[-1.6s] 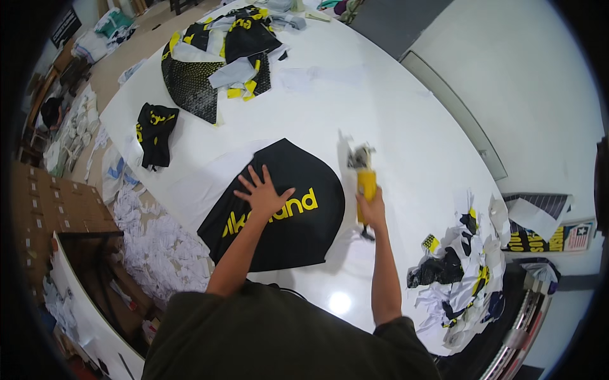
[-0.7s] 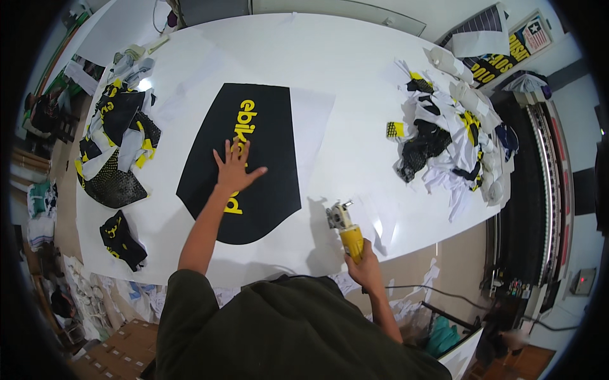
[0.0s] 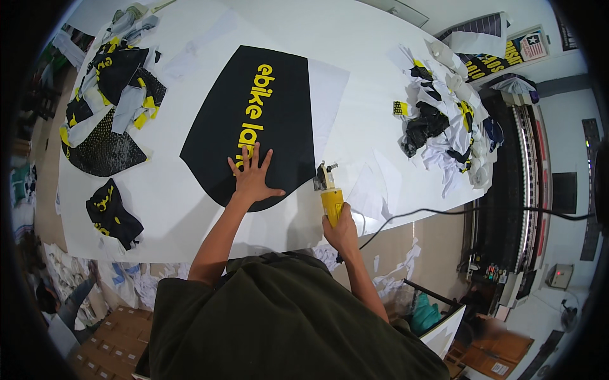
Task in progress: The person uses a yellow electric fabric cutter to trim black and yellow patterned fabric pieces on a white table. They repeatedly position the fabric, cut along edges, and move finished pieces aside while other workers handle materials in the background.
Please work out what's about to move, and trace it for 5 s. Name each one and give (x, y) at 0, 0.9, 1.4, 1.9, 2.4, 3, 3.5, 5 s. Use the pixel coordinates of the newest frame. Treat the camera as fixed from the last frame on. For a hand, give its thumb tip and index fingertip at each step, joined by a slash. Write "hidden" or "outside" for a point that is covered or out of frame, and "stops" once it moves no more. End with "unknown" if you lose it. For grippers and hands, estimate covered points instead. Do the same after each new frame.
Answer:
yellow electric fabric cutter: (331, 199) (329, 150) (325, 112) (323, 83) (322, 58) (360, 110) (362, 117) (359, 104)
black fabric panel with yellow ebike land lettering: (254, 125) (254, 125) (254, 125) (254, 125) (254, 125) (254, 125) (244, 136) (235, 162)
left hand: (282, 196)/(269, 151) (282, 196)/(270, 152) (283, 197)/(271, 154) (283, 198)/(271, 154) (285, 198)/(273, 154) (277, 207)/(262, 167) (275, 208)/(260, 167) (250, 209)/(239, 199)
right hand: (326, 217)/(341, 208) (325, 167)/(340, 161) (322, 130)/(336, 124) (319, 98)/(335, 94) (319, 71)/(334, 64) (354, 121)/(362, 119) (356, 128)/(365, 125) (324, 107)/(336, 94)

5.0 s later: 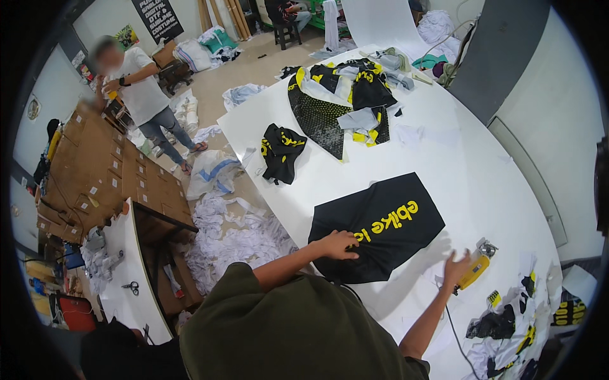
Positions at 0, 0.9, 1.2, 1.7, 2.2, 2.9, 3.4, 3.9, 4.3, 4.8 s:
small bunch of black, yellow and grey fabric pieces: (282, 152) (284, 147) (297, 162) (303, 165) (301, 163) (292, 153) (275, 140) (267, 66) (269, 52) (269, 52)
left hand: (355, 259)/(355, 247) (294, 121)/(292, 116) (291, 159)/(294, 155) (303, 189)/(304, 180) (297, 174)/(291, 157) (244, 129)/(238, 124) (246, 119)/(233, 118) stops
right hand: (454, 252)/(469, 250) (301, 159)/(315, 153) (334, 183)/(340, 184) (350, 206)/(358, 206) (309, 194)/(331, 172) (308, 180)/(311, 149) (292, 157)/(287, 143) (284, 73)/(274, 64) (284, 78)/(283, 68) (358, 238)/(387, 227)

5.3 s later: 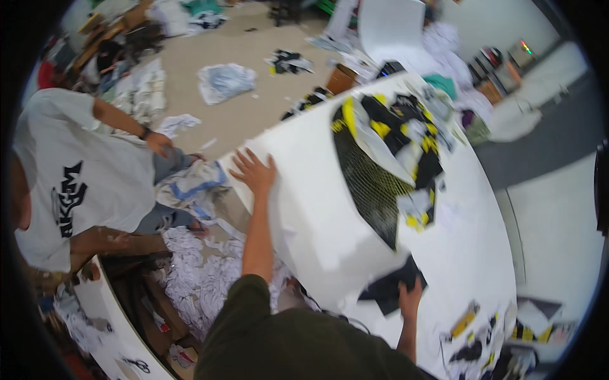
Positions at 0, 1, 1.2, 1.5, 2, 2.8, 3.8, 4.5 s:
black fabric panel with yellow ebike land lettering: (393, 287) (332, 268) (309, 275) (318, 256) (365, 225) (360, 244) (344, 254) (360, 272)
left hand: (268, 157)/(245, 150) (337, 280)/(337, 270) (295, 276)/(306, 273) (308, 279)/(297, 265) (328, 262)/(322, 243) (281, 190)/(267, 176) (285, 181)/(266, 170) (333, 217)/(330, 206)
right hand: (401, 283)/(407, 277) (347, 282)/(339, 277) (323, 286)/(312, 279) (319, 266)/(306, 260) (364, 238)/(360, 224) (364, 260)/(361, 239) (350, 276)/(367, 260) (365, 294)/(388, 283)

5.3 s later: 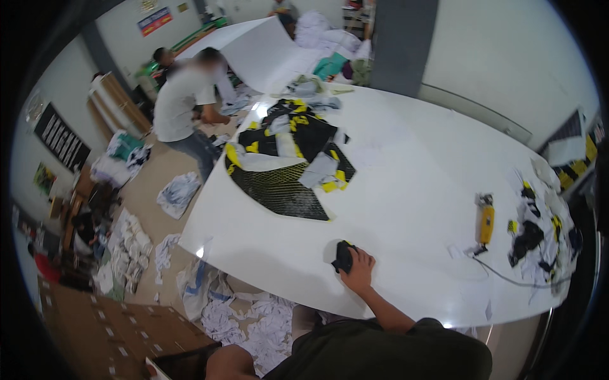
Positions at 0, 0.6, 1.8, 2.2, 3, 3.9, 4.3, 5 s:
black fabric panel with yellow ebike land lettering: (344, 257) (362, 259) (250, 176) (199, 141) (199, 141) hidden hidden hidden
left hand: outside (112, 346)/(135, 345) (196, 227)/(191, 229) (197, 228)/(194, 231) (197, 226)/(192, 226) (255, 260)/(239, 253) (320, 256)/(304, 242) (370, 256)/(350, 247)
right hand: (340, 271)/(350, 249) (348, 271)/(357, 248) (216, 167)/(219, 163) (188, 196)/(181, 184) (300, 260)/(305, 244) (390, 298)/(398, 290) (434, 273)/(441, 268) (477, 221)/(484, 216)

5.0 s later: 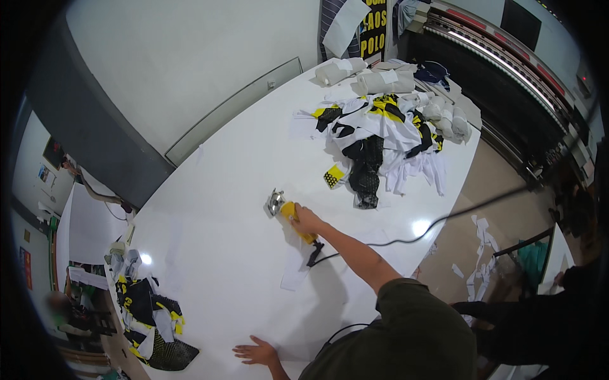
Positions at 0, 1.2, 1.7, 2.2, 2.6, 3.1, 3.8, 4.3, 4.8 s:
yellow electric fabric cutter: (296, 218) (349, 228) stops
large white sheet printed with black and yellow panels: (381, 138) (330, 111) (232, 183) (218, 184) (194, 158) (237, 246) (270, 266) (183, 226) (200, 287)
left hand: (252, 339)/(236, 348) (235, 236)/(208, 224) (88, 219)/(89, 205) (47, 290)/(47, 277) (66, 331)/(63, 314) (185, 328)/(170, 325) (94, 260)/(102, 255) unknown
right hand: (290, 223)/(296, 205) (240, 140)/(235, 140) (276, 201)/(298, 167) (306, 79)/(303, 72) outside (210, 190)/(182, 181) (364, 174)/(394, 166) (371, 129)/(383, 127) (254, 333)/(234, 315)

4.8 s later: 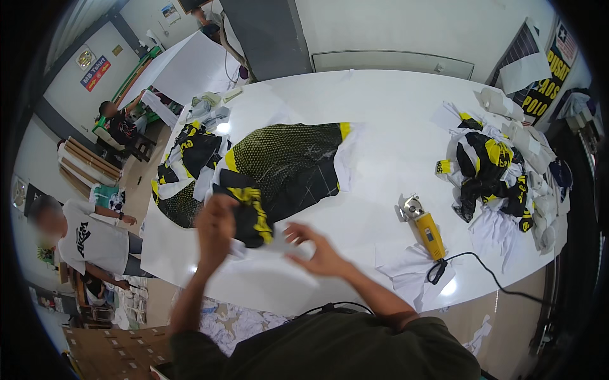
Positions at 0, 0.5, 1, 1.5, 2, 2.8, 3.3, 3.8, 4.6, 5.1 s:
large white sheet printed with black and yellow panels: (281, 176) (277, 201) (315, 217) (315, 218) (315, 234) (213, 268) (250, 265) (293, 99) (353, 145) (369, 153)
left hand: (217, 203)/(226, 206) (274, 262)/(272, 254) (305, 289)/(306, 283) (268, 259)/(276, 242) (295, 250)/(300, 240) (98, 281)/(95, 278) (128, 273)/(129, 274) (85, 136)/(84, 132) (230, 224)/(229, 214) (260, 234)/(251, 220)
right hand: (294, 249)/(293, 222) (330, 282)/(314, 270) (405, 265)/(411, 246) (282, 263)/(285, 260) (306, 269)/(313, 277) (464, 230)/(471, 219) (498, 148)/(504, 127) unknown

